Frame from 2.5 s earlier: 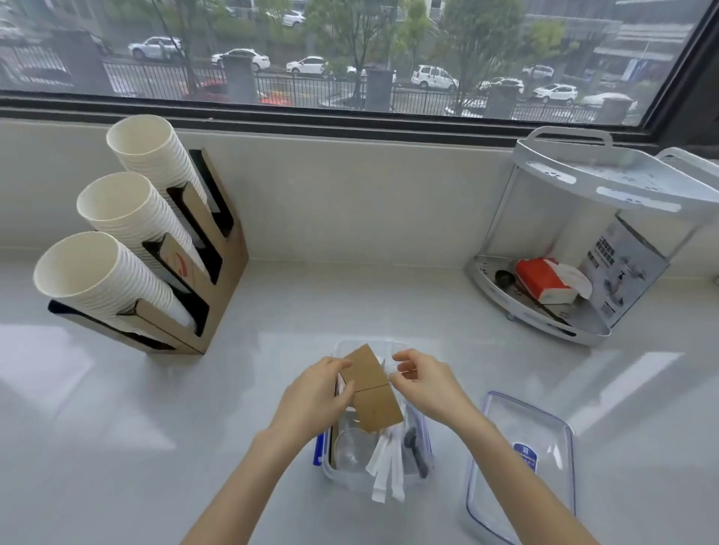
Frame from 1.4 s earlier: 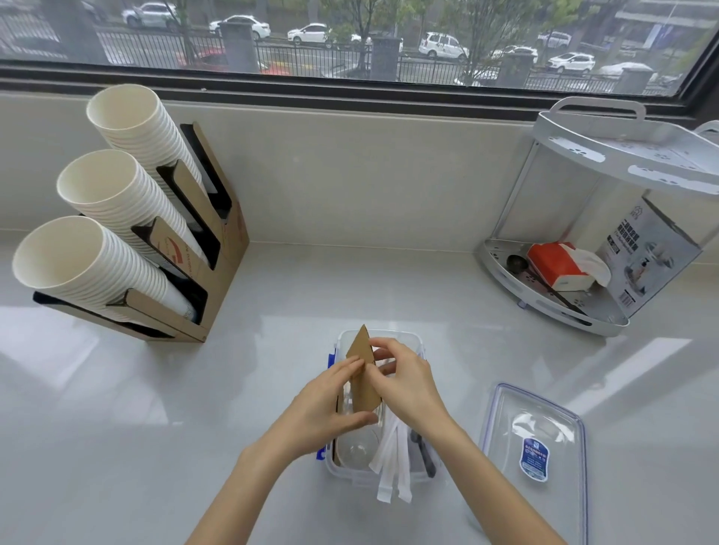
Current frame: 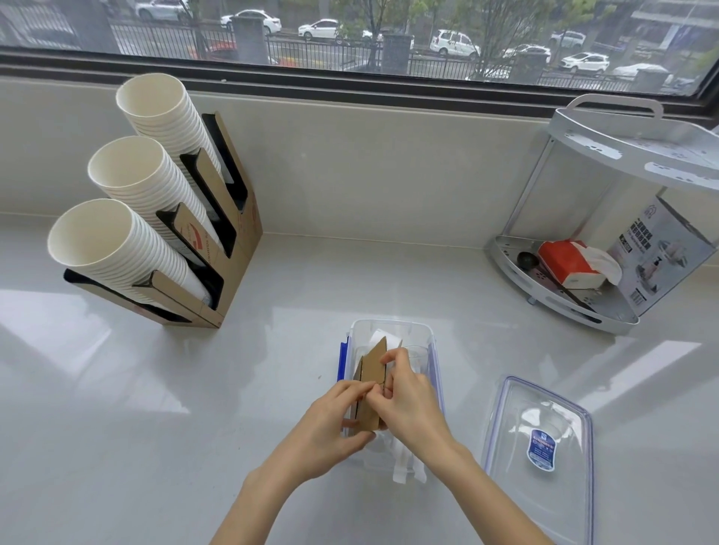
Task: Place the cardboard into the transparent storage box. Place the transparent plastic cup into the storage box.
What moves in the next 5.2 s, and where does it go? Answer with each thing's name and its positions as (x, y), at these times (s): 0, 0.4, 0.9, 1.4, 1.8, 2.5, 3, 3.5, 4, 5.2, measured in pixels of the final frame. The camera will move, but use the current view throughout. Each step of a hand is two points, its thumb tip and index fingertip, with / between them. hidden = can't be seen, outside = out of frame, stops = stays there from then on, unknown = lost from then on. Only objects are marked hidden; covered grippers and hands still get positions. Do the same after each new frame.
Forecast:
brown cardboard piece: (371, 380) (363, 384) (352, 398) hidden hidden (356, 417) stops
transparent plastic cup: (376, 429) (376, 429) (376, 429) (376, 429) (383, 423) (397, 357) (395, 386) (425, 357) (434, 354) (435, 346)
left hand: (376, 425)/(384, 379) (360, 424)/(355, 376) (364, 431)/(359, 377) (384, 404)/(384, 381) (381, 394)/(382, 393) (369, 373)/(378, 373) (373, 375)/(380, 373) (377, 378)/(381, 361) (392, 399)/(392, 364) (398, 362)/(390, 328)
right hand: (376, 383)/(376, 361) (369, 382)/(369, 364) (353, 395)/(351, 383) (425, 363)/(416, 341) (422, 366)/(409, 360) (416, 361)/(408, 362) (399, 409)/(390, 396) (425, 368)/(420, 361) (431, 369)/(428, 365) (430, 358)/(422, 356)

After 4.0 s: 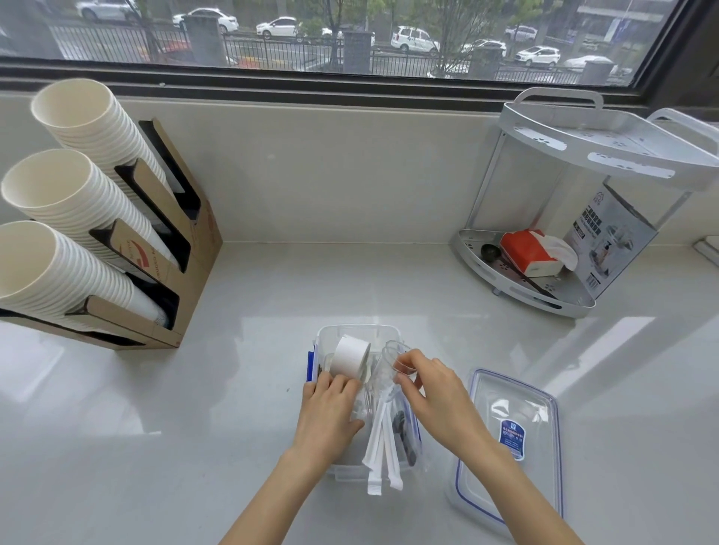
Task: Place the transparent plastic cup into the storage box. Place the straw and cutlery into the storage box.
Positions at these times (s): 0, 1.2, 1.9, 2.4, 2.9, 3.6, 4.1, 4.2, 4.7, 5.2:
transparent plastic cup: (392, 361) (394, 354) (402, 348) (400, 349) (388, 359) (344, 403) (342, 434) (342, 433) hidden hidden
left hand: (362, 405)/(360, 369) (364, 368)/(355, 333) (352, 346)/(346, 337) (334, 341)/(342, 329) (334, 348)/(346, 327) (327, 400)/(319, 356) (327, 397)/(317, 355) (328, 397)/(318, 356) (362, 372)/(359, 374) (399, 398)/(378, 402)
right hand: (396, 373)/(394, 369) (395, 362)/(387, 360) (401, 355)/(394, 354) (401, 357)/(393, 354) (388, 366)/(382, 363) (350, 409)/(343, 403) (339, 412)/(330, 405) (337, 412)/(329, 399) (398, 358)/(385, 351) (411, 385)/(402, 372)

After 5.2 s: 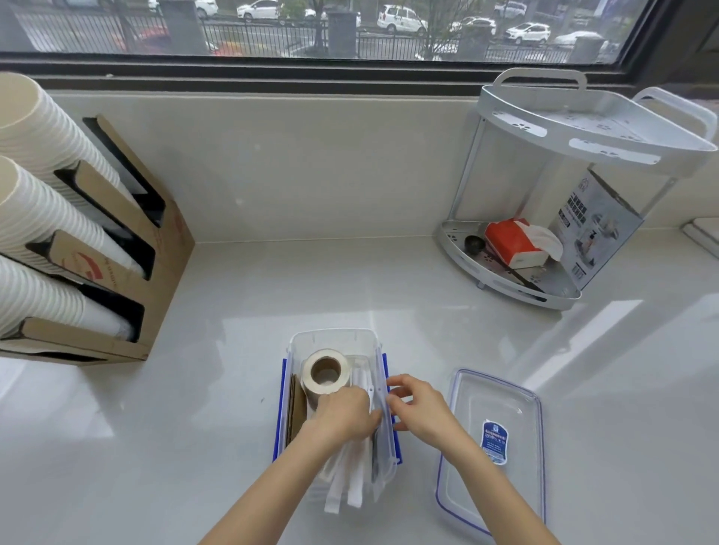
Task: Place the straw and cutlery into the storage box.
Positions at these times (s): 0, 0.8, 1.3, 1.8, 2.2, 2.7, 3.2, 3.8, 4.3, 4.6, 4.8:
bunch of paper-wrapped straws: (353, 444) (361, 444) (349, 450) (350, 367) (319, 342) (263, 353) (251, 362) (254, 360) (293, 367) (349, 384) (361, 392)
wrapped black plastic cutlery: (374, 452) (369, 456) (366, 458) (345, 428) (337, 417) (306, 397) (291, 385) (304, 387) (389, 344) (404, 349) (410, 351)
white plastic spoon: hidden hidden hidden (363, 403) (348, 376) (328, 370) (403, 365) (334, 374) (424, 393) (433, 444) (435, 448)
left hand: (377, 405)/(356, 409) (386, 421)/(376, 411) (384, 413)/(367, 389) (360, 366)/(366, 353) (330, 323)/(332, 308) (265, 320)/(267, 323) (242, 323)/(242, 321) (253, 327)/(258, 330) (310, 318)/(313, 342) (377, 364)/(375, 371) (384, 382)/(376, 362)
right hand: (389, 392)/(381, 378) (386, 391)/(381, 377) (386, 391)/(381, 377) (396, 360)/(389, 344) (336, 376)/(348, 364) (349, 367)/(348, 375) (404, 308)/(401, 321) (318, 382)/(324, 388) (385, 347)/(406, 370) (392, 352)/(408, 378) (395, 356)/(411, 379)

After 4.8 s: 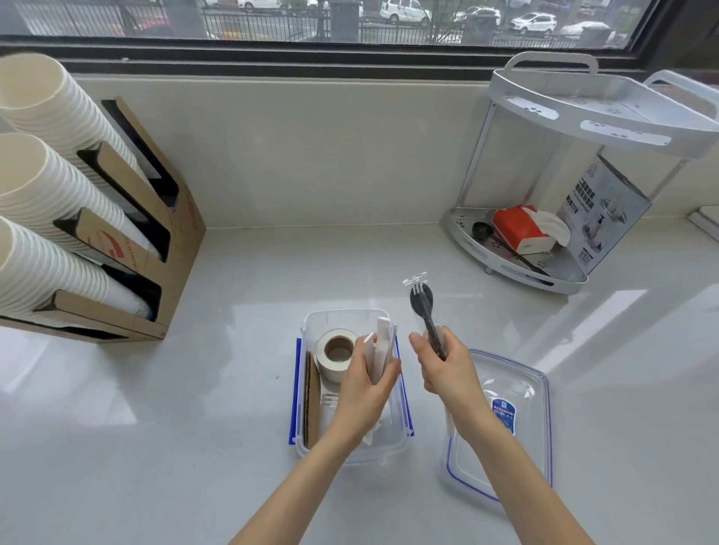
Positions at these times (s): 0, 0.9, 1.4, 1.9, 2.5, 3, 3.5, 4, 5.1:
bunch of paper-wrapped straws: (379, 362) (379, 386) (382, 396) (381, 407) stops
wrapped black plastic cutlery: (428, 319) (429, 323) (427, 325) (415, 333) (369, 340) (369, 386) (368, 395) (362, 407) (362, 407)
white plastic spoon: (448, 416) hidden hidden hidden (424, 382) (423, 364) (401, 376) (376, 398) hidden
left hand: (398, 357)/(390, 337) (389, 372)/(368, 360) (395, 374)/(382, 365) (391, 347)/(380, 336) (359, 321)/(366, 313) (373, 361)/(376, 347) (368, 362)/(366, 333) (306, 357)/(294, 336) (397, 344)/(397, 324)
right hand: (410, 331)/(425, 352) (412, 340)/(428, 359) (410, 342)/(425, 357) (399, 351)/(408, 359) (410, 333)/(397, 348) (420, 324)/(415, 330) (406, 332)/(400, 325) (371, 346)/(377, 353) (479, 364)/(473, 350)

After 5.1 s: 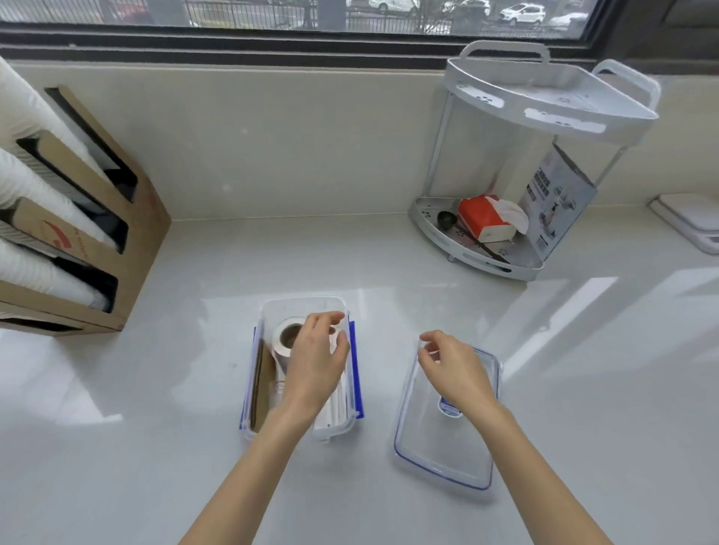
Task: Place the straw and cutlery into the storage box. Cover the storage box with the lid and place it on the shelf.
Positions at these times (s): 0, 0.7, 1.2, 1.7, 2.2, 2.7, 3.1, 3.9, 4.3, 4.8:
clear lid with blue trim and label: (449, 410) (456, 401) (453, 365) (359, 349) (301, 354) stops
left hand: (345, 329)/(346, 310) (415, 387)/(406, 383) (398, 349)/(390, 330) (311, 342)/(303, 325) (261, 355)/(257, 341) (260, 359)/(252, 346) (261, 359)/(252, 347) (262, 359)/(248, 348) (262, 359)/(259, 357) (257, 360)/(259, 353)
right hand: (426, 348)/(424, 334) (485, 399)/(495, 403) (480, 365)/(480, 365) (398, 343)/(391, 340) (345, 344)/(345, 341) (337, 349)/(368, 339) (337, 348)/(357, 347) (342, 346)/(351, 340) stops

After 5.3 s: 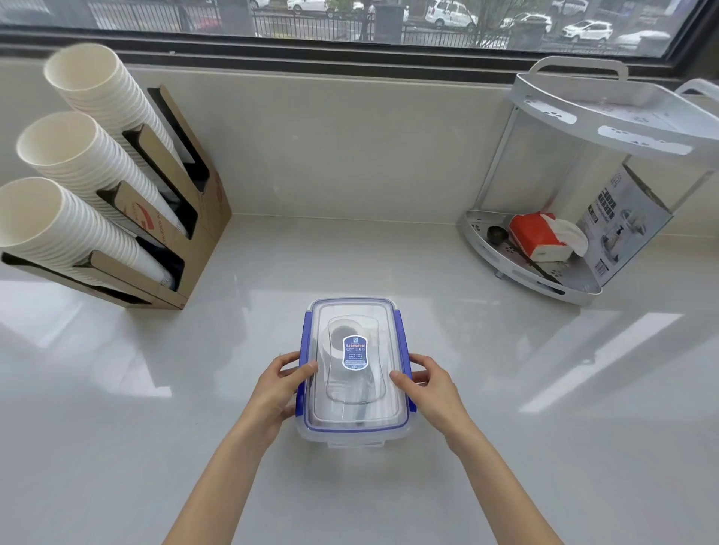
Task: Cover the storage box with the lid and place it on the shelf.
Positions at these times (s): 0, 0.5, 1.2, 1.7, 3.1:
clear lid with blue trim and label: (355, 360) (417, 322) (572, 158) (665, 32) (639, 68)
transparent storage box with blue latches: (355, 375) (418, 342) (573, 190) (658, 81) (634, 100)
left hand: (316, 359)/(307, 351) (382, 320)/(361, 316) (525, 168)/(500, 178) (624, 44)/(635, 49) (622, 80)/(616, 86)
right hand: (392, 369)/(403, 353) (464, 327)/(461, 311) (636, 153)/(626, 137) outside/(701, 18) (678, 59)/(662, 62)

